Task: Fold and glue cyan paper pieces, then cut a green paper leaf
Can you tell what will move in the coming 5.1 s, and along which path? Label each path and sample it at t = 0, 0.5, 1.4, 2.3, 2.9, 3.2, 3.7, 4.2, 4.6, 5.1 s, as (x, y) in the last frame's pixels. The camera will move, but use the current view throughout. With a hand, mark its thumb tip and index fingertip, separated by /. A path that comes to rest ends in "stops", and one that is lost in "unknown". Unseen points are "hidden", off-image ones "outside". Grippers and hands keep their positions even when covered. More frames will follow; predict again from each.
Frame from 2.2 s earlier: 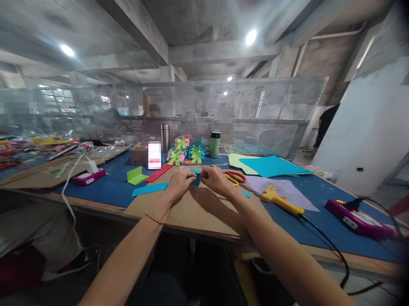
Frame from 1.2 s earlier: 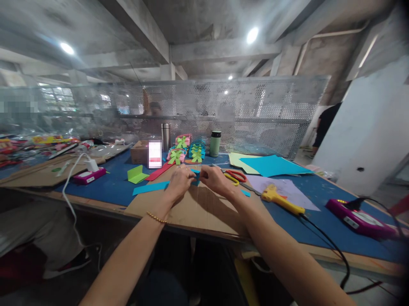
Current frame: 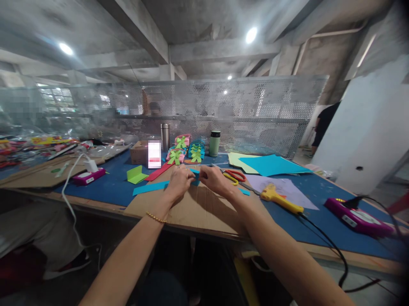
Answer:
folded cyan paper piece with strip: (196, 176) (195, 176) (194, 170) (194, 177) (196, 184) (197, 183) (203, 187) (209, 192) (206, 188) (207, 188)
left hand: (195, 178)/(196, 182) (194, 178)/(196, 181) (190, 171)/(193, 171) (195, 167)/(194, 169) (201, 171)/(199, 176) (200, 169)/(198, 175) (210, 171)/(203, 177) (216, 175)/(209, 180) (211, 172)/(206, 178) (210, 173)/(205, 179)
right hand: (202, 179)/(201, 180) (202, 178)/(201, 179) (207, 166)/(209, 172) (207, 164)/(205, 166) (201, 166)/(206, 171) (201, 164)/(206, 170) (207, 161)/(215, 170) (212, 161)/(219, 171) (209, 164)/(216, 171) (208, 165)/(216, 171)

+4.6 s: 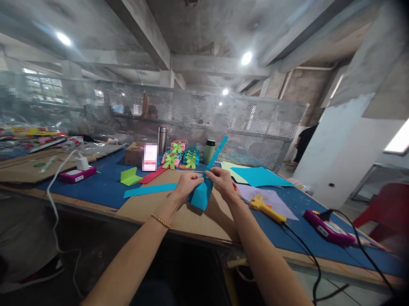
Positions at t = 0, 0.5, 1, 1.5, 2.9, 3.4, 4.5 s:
right hand: (205, 171)/(212, 178) (205, 172)/(212, 178) (202, 176)/(203, 180) (202, 179)/(198, 180) (204, 180)/(197, 180) (206, 173)/(205, 170) (212, 173)/(208, 174)

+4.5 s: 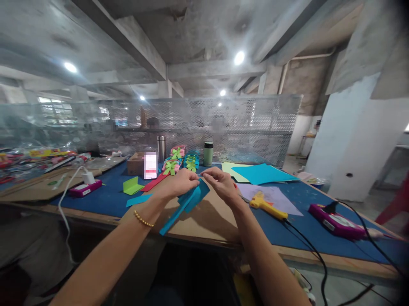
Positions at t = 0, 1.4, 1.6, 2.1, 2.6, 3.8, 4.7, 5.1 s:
folded cyan paper piece with strip: (194, 195) (182, 194) (182, 194) (184, 200) (192, 179) (205, 162) (195, 182) (188, 201)
left hand: (199, 182)/(195, 187) (178, 191)/(185, 189) (178, 191)/(184, 188) (185, 196)/(187, 191) (170, 161)/(169, 163) (210, 165)/(202, 170) (193, 170)/(193, 176) (194, 189)/(205, 184)
right hand: (204, 175)/(201, 177) (195, 187)/(196, 191) (195, 187)/(196, 191) (187, 197)/(190, 196) (196, 182)/(199, 184) (207, 173)/(205, 174) (215, 171)/(210, 170) (202, 180)/(194, 183)

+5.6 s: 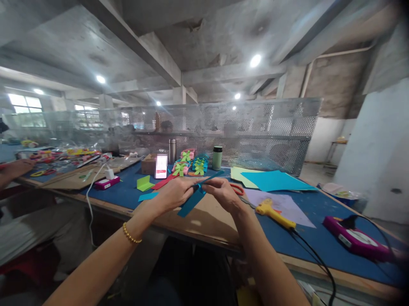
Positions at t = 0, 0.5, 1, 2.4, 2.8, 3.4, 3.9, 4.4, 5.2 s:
folded cyan paper piece with strip: (192, 201) (192, 203) (193, 202) (186, 221) (168, 238) (163, 278) (163, 290) stops
red and yellow scissors: (237, 190) (237, 190) (237, 190) (219, 189) (224, 184) (230, 295) (221, 293) (218, 293) (216, 293)
left hand: (194, 187)/(208, 177) (197, 188)/(207, 180) (197, 188)/(207, 183) (192, 205)/(191, 214) (178, 221)/(174, 229) (180, 245)/(164, 258) (182, 256)/(162, 270) (183, 256)/(164, 271) (184, 259)/(164, 269)
right hand: (202, 188)/(198, 182) (201, 189)/(197, 183) (201, 186)/(199, 186) (218, 177)/(219, 173) (223, 184)/(224, 178) outside/(219, 266) outside/(213, 272) outside/(212, 276) outside/(214, 277)

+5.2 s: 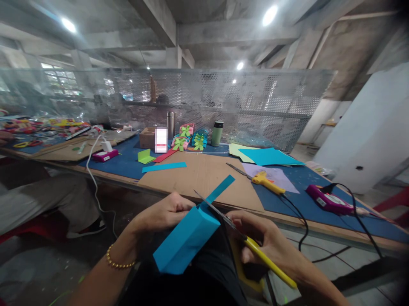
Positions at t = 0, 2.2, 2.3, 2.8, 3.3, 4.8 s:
folded cyan paper piece with strip: (187, 240) (184, 208) (186, 209) (194, 214) (205, 215) (198, 264)
red and yellow scissors: (243, 237) (214, 162) (221, 165) stops
yellow hot glue gun: (267, 184) (267, 184) (267, 184) (267, 184) (262, 180) (279, 262)
small cyan paper scrap: hidden (199, 165) (198, 165) (243, 216) hidden hidden
left hand: (202, 216)/(184, 224) (184, 193)/(180, 203) (187, 194)/(183, 205) (195, 198)/(197, 206) (200, 200)/(208, 204) (203, 228)/(186, 245)
right hand: (234, 261)/(226, 228) (208, 164)/(210, 159) (206, 170)/(207, 164) (252, 211)/(249, 218) (263, 186)/(270, 185) (302, 285)/(272, 264)

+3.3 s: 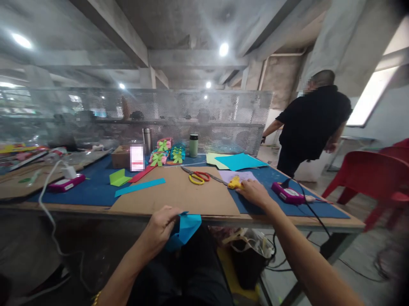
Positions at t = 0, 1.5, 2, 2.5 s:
folded cyan paper piece with strip: (184, 230) (174, 288) stops
yellow hot glue gun: (235, 184) (242, 262) stops
left hand: (178, 215)/(186, 217) (178, 246)/(162, 269) (180, 247)/(162, 268) (181, 248)/(162, 267)
right hand: (237, 189)/(242, 187) (264, 277)/(241, 265) unknown

